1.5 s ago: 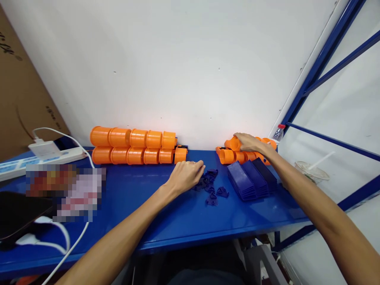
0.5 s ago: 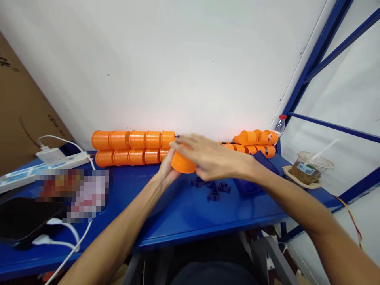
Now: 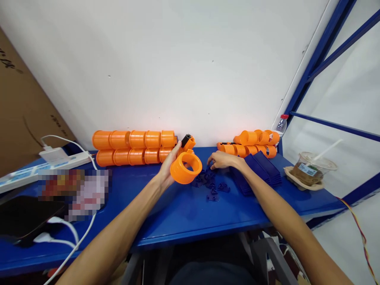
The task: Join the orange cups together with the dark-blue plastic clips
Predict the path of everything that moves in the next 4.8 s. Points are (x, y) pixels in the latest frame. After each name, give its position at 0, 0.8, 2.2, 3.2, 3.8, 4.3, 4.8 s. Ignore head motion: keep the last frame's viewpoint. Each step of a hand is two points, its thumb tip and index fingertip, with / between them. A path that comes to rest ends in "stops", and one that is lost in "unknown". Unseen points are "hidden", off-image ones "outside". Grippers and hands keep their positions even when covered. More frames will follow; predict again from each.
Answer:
orange cup with black-tipped arm: (186, 166) (189, 171) (198, 179) (199, 178) (191, 169) (200, 151) (193, 153)
dark-blue plastic clip: hidden (214, 160) (208, 146) (206, 146) (189, 141) (201, 139) hidden
left hand: (180, 143)/(191, 145) (187, 145)/(197, 149) (202, 150)/(199, 149) (199, 147)/(201, 147) (185, 139)/(182, 144) (163, 131)/(169, 139) (162, 130)/(169, 140)
right hand: (212, 170)/(207, 166) (214, 163)/(214, 162) (206, 147)/(211, 143) (205, 144)/(197, 149) (197, 173)/(181, 160) (199, 160)/(198, 145) (192, 162)/(191, 148)

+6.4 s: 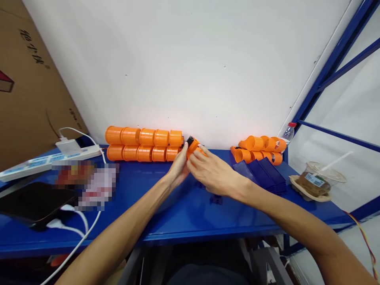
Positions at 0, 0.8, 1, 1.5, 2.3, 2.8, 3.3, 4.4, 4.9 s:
orange cup with black-tipped arm: (193, 149) (190, 160) (188, 159) (187, 158) (196, 176) (198, 182) (197, 183) (205, 187) (212, 173)
dark-blue plastic clip: hidden hidden hidden hidden (215, 146) (212, 152) (211, 154) (214, 155) (229, 145)
left hand: (189, 141)/(199, 148) (175, 138)/(187, 141) (174, 138)/(187, 141) (173, 135)/(186, 138) (202, 147)/(204, 152) (207, 153)/(206, 157) (208, 154)/(207, 160) (210, 156)/(213, 145) (212, 155)/(215, 155)
right hand: (200, 175)/(186, 168) (199, 183)/(197, 183) (199, 186)/(197, 179) (199, 185)/(191, 177) (213, 152)/(216, 144) (207, 157)/(212, 150) (207, 160)/(210, 152) (213, 155)/(202, 155) (226, 142)/(217, 145)

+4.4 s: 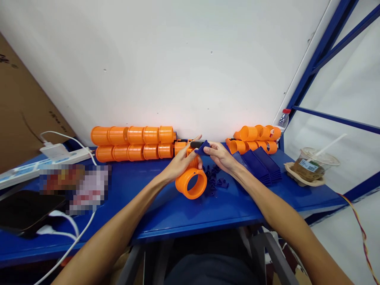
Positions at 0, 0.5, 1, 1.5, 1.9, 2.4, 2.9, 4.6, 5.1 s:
orange cup with black-tipped arm: (191, 181) (195, 166) (185, 155) (211, 139) (201, 148) stops
orange cup with black-tipped arm: (245, 134) (245, 134) (245, 134) (245, 134) (245, 134) (245, 134) (243, 134) (181, 156) (180, 157)
dark-blue plastic clip: (204, 148) (219, 136) (189, 127) (217, 126) hidden hidden hidden hidden hidden
left hand: (200, 149)/(204, 138) (201, 148)/(206, 147) (187, 139)/(185, 140) (162, 125)/(164, 130) (165, 127)/(167, 132) (166, 128)/(167, 132) (170, 133)/(170, 132) (172, 135)/(184, 137) (173, 139)/(185, 138)
right hand: (202, 148)/(193, 149) (216, 133)/(207, 138) (197, 164)/(183, 143) (221, 146)/(214, 135) (210, 151)/(207, 145) (208, 156)/(205, 144) (253, 130)/(243, 118) (199, 166)/(198, 162) (197, 169)/(198, 166)

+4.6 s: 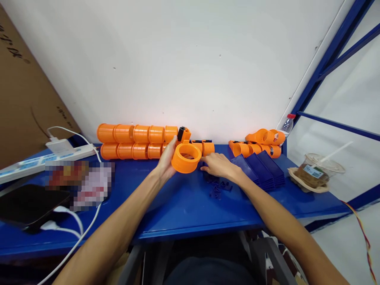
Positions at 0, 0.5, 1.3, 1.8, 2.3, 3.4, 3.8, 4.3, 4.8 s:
orange cup with black-tipped arm: (186, 157) (186, 158) (191, 168) (192, 176) (191, 179) (199, 180) (198, 180) (199, 162) (204, 141)
dark-blue plastic clip: hidden hidden (217, 141) (211, 146) (208, 149) (215, 151) (213, 152) (206, 133) (209, 120)
left hand: (177, 136)/(190, 138) (178, 139)/(190, 139) (196, 140)/(197, 145) (203, 149)/(202, 153) (206, 151)/(202, 156) (207, 153)/(205, 136) (210, 155)/(208, 139) (199, 148)/(199, 138) (191, 137)/(194, 139)
right hand: (202, 168)/(201, 164) (200, 170)/(201, 167) (216, 140)/(213, 133) (212, 146)/(213, 141) (208, 149)/(208, 144) (214, 153)/(201, 147) (211, 153)/(203, 150) (214, 136)/(211, 133) (207, 153)/(202, 133)

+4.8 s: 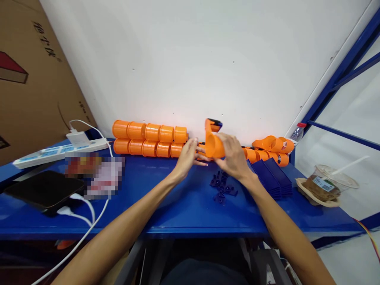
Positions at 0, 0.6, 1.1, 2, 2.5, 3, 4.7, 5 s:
orange cup with black-tipped arm: (214, 144) (196, 135) stops
orange cup with black-tipped arm: (249, 155) (249, 155) (249, 155) (249, 155) (246, 153) (239, 140) (202, 165) (210, 175)
dark-blue plastic clip: hidden hidden hidden hidden hidden hidden (219, 152) (231, 144)
left hand: (201, 139)/(203, 141) (220, 175)/(215, 178) (220, 175)/(214, 178) (218, 174)/(213, 178) (218, 173)/(212, 178) (211, 158)/(209, 165) (197, 144)/(205, 150) (207, 150)/(211, 154)
right hand: (215, 156)/(212, 136) (196, 144)/(195, 128) (189, 143)/(189, 131) (276, 146)/(267, 137) (251, 160)/(245, 153) (245, 149)/(238, 147) (221, 155)/(216, 155) (229, 145)/(226, 145)

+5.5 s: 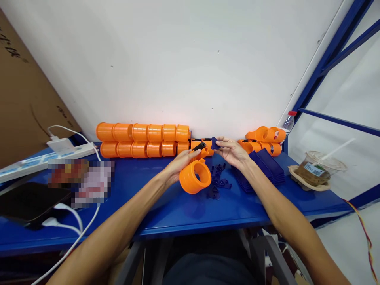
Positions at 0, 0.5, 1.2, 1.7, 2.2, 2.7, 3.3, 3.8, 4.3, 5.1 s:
orange cup with black-tipped arm: (195, 175) (195, 177) (197, 180) (196, 180) (198, 162) (207, 138) (219, 148) stops
orange cup with black-tipped arm: (259, 134) (259, 134) (259, 134) (259, 134) (259, 134) (259, 134) (259, 134) (259, 134) (259, 134) (250, 127)
dark-blue plastic clip: (215, 143) (211, 151) (209, 149) (213, 151) (201, 135) (219, 118) hidden hidden hidden hidden
right hand: (215, 143)/(216, 139) (212, 149)/(212, 145) (210, 149)/(206, 141) (212, 154)/(201, 145) (216, 142)/(212, 131) (213, 150)/(210, 129) (223, 157)/(219, 145) (220, 156)/(217, 141) (266, 135)/(256, 125) (256, 132)/(252, 130)

